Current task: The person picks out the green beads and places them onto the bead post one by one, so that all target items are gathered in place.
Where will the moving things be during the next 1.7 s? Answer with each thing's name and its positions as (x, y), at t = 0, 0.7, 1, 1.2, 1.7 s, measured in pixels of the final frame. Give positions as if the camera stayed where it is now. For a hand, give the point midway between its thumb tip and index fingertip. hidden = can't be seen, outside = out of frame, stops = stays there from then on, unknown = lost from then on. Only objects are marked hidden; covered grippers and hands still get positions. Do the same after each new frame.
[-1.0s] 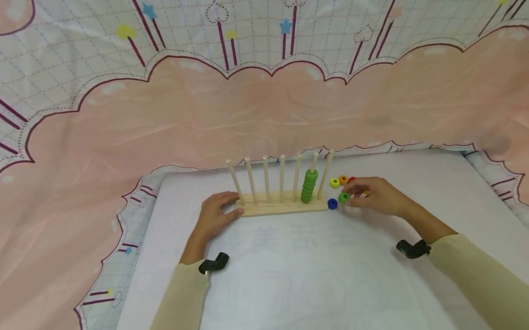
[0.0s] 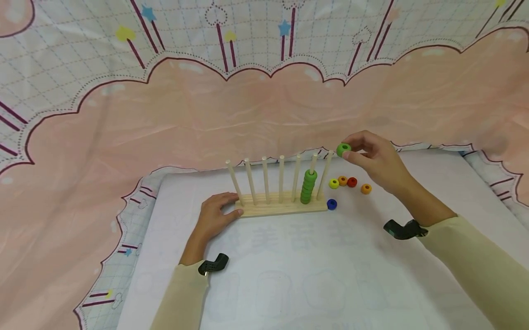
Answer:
green wooden bead: (343, 149) (315, 153) (313, 158) stops
right hand: (334, 149) (306, 153) (305, 158) stops

